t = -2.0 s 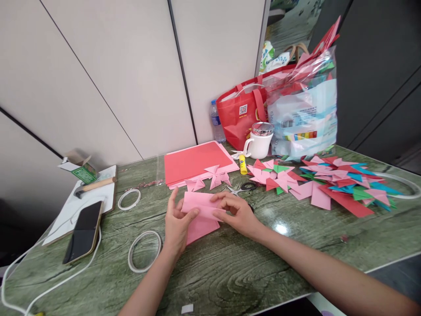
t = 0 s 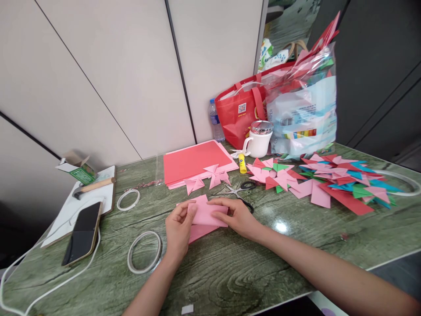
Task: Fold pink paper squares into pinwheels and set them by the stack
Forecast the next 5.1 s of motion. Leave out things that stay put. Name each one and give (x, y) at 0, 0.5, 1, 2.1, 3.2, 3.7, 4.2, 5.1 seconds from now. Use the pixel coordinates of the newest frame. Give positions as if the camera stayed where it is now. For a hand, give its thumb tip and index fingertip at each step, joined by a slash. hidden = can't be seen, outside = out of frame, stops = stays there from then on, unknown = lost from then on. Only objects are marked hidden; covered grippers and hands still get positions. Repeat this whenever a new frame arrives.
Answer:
left hand: (197, 207)/(196, 203) (197, 207)/(195, 204) (198, 208)/(194, 202) (201, 210)/(197, 206) (205, 212)/(202, 209) (204, 211)/(200, 208) (205, 212)/(201, 208) (214, 217)/(213, 222)
right hand: (213, 214)/(206, 205) (213, 215)/(206, 205) (213, 215)/(206, 206) (213, 215)/(209, 213) (211, 213)/(209, 215) (212, 213)/(209, 215) (212, 214)/(209, 215) (215, 207)/(214, 210)

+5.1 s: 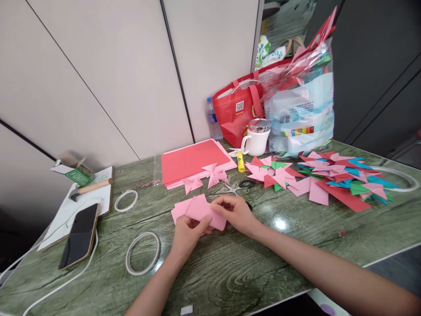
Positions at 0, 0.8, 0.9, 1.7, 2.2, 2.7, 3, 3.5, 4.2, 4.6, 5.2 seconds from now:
pink paper square: (207, 213) (209, 215) (208, 215) (210, 216) (209, 212) (208, 210) (207, 210) (207, 210) (207, 208) (207, 208) (218, 217)
left hand: (213, 217)/(211, 222) (205, 213)/(204, 215) (204, 213)/(204, 216) (199, 209)/(200, 217) (215, 218)/(216, 226) (212, 214)/(214, 223) (214, 217)/(219, 226) (214, 217)/(219, 225) (215, 219)/(216, 224) (208, 213)/(212, 223) (217, 223)/(215, 241)
right hand: (213, 206)/(212, 210) (213, 206)/(215, 211) (213, 206)/(215, 211) (213, 206)/(214, 211) (214, 204)/(215, 209) (212, 205)/(215, 210) (212, 205)/(214, 210) (212, 205)/(214, 209) (213, 205)/(213, 207) (212, 205)/(213, 208) (213, 211)/(213, 192)

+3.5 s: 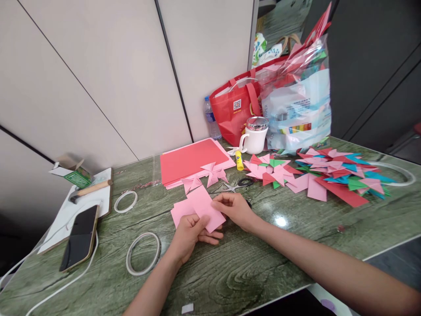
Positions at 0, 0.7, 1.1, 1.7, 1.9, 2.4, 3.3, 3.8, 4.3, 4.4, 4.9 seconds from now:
pink paper square: (206, 209) (206, 207) (206, 207) (217, 216) (214, 214) (210, 219) (208, 215) (206, 220) (206, 210) stops
left hand: (213, 216)/(219, 224) (214, 218)/(216, 223) (207, 212)/(212, 222) (216, 221)/(215, 240) (204, 212)/(208, 218) (209, 216)/(213, 221) (202, 212)/(206, 217) (204, 218)/(210, 218) (193, 211)/(198, 214) (190, 209)/(195, 211) (199, 209)/(201, 209)
right hand: (211, 204)/(214, 208) (212, 203)/(212, 205) (211, 204)/(213, 207) (212, 209)/(212, 191) (212, 209)/(213, 193) (211, 215)/(211, 198) (218, 194)/(216, 193) (211, 213)/(210, 216) (215, 199)/(214, 202) (217, 197)/(215, 200) (215, 201)/(214, 202)

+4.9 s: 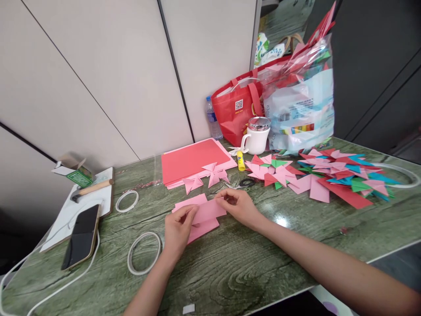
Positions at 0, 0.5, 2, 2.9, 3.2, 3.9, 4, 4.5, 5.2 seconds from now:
pink paper square: (207, 212) (203, 212) (202, 207) (201, 214) (208, 215) (217, 209) (217, 215) (213, 222) (212, 222)
left hand: (200, 209)/(202, 209) (196, 207)/(198, 207) (197, 208)/(188, 188) (203, 213)/(198, 196) (202, 212)/(205, 202) (218, 235)/(210, 196) (213, 222)/(207, 197) (209, 215)/(208, 212) (208, 215)/(206, 213)
right hand: (217, 201)/(215, 203) (213, 215)/(209, 196) (209, 224)/(204, 201) (212, 209)/(205, 211) (214, 201)/(222, 214) (217, 201)/(216, 188) (215, 206)/(215, 195) (212, 211)/(212, 205) (212, 210)/(211, 207)

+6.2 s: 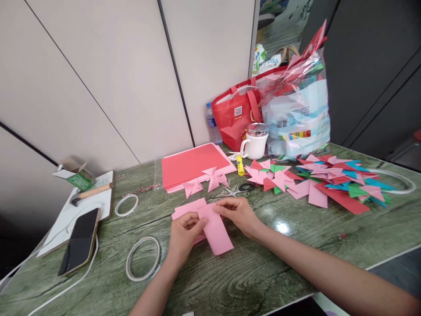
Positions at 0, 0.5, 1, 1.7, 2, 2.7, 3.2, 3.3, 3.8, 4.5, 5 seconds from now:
pink paper square: (215, 229) (214, 225) (213, 228) (214, 228) (209, 222) (210, 222) (214, 231) (217, 240) (214, 246) (213, 241) (213, 228)
left hand: (210, 221)/(208, 221) (213, 222)/(217, 227) (216, 227)/(217, 229) (214, 226)/(215, 230) (211, 222)/(212, 223) (208, 220)/(209, 226) (214, 225)/(208, 241) (219, 232)/(206, 247) (219, 231)/(201, 244) (215, 230)/(197, 244) (213, 224)/(213, 236)
right hand: (214, 209)/(214, 209) (215, 207)/(215, 206) (214, 209)/(213, 209) (214, 211)/(211, 208) (212, 218)/(213, 216) (212, 215)/(214, 216) (213, 225)/(208, 203) (213, 233)/(206, 209) (214, 229)/(210, 226) (221, 209)/(217, 208) (214, 206)/(216, 210)

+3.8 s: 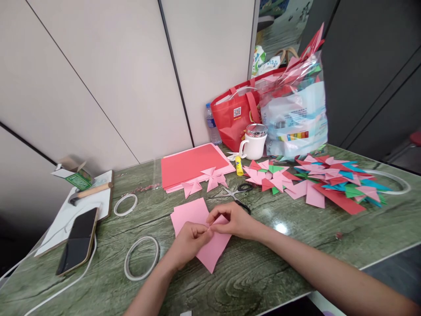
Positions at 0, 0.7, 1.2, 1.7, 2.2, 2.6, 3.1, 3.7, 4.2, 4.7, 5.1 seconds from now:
pink paper square: (212, 245) (211, 241) (211, 227) (217, 208) (211, 216) (209, 214) (200, 206) (209, 196) (199, 202) stops
left hand: (217, 231)/(199, 244) (213, 229)/(195, 243) (211, 223)/(212, 236) (205, 217)/(208, 227) (215, 233)/(206, 202) (203, 216)/(200, 202) (189, 206)/(186, 193) (200, 219)/(208, 208) (211, 230)/(199, 197) (201, 215)/(194, 198) (198, 214)/(195, 201)
right hand: (213, 229)/(208, 226) (220, 209)/(215, 208) (213, 205)/(214, 210) (220, 193)/(220, 195) (214, 201)/(214, 196) (211, 223)/(212, 180) (219, 210)/(206, 209) (216, 204)/(209, 196) (212, 221)/(211, 214) (209, 219)/(213, 216) (209, 216)/(213, 218)

